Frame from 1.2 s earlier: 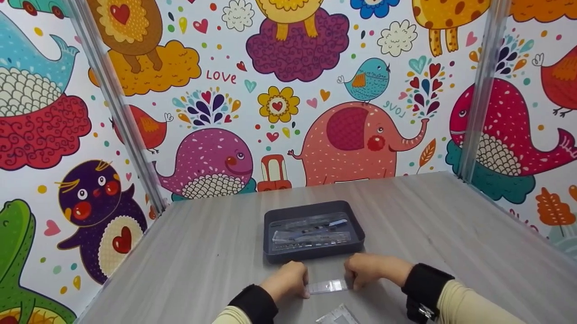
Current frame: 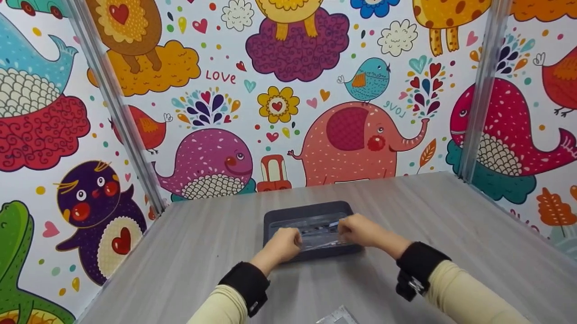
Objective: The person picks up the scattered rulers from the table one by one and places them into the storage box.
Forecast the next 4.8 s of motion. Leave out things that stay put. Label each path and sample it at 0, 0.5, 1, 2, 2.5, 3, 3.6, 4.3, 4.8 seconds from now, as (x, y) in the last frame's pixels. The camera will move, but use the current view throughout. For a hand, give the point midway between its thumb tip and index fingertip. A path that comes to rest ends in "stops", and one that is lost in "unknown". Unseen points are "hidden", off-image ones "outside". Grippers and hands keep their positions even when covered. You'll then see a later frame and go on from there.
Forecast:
clear straight ruler: (320, 242) (309, 227) (305, 227) (309, 231) stops
clear triangle ruler: (337, 317) (337, 317) (337, 317) (337, 317) (337, 317) (337, 317) (331, 308) (328, 300) (318, 284)
left hand: (296, 251) (287, 233) (287, 234) (293, 245) (313, 284) (314, 308) (320, 313) (321, 308) (312, 299)

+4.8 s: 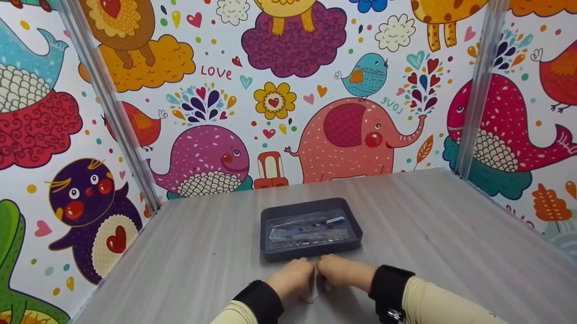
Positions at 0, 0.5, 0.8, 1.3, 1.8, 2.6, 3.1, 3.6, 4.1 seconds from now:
clear triangle ruler: (316, 282) (315, 281) (316, 280) (317, 280) (317, 282) (323, 283) (322, 273) (308, 229) hidden
left hand: (309, 296) (307, 292) (305, 291) (306, 289) (306, 291) (309, 281) (311, 269) (298, 232) unknown
right hand: (327, 288) (330, 288) (333, 286) (331, 287) (331, 286) (340, 287) (338, 275) (323, 233) unknown

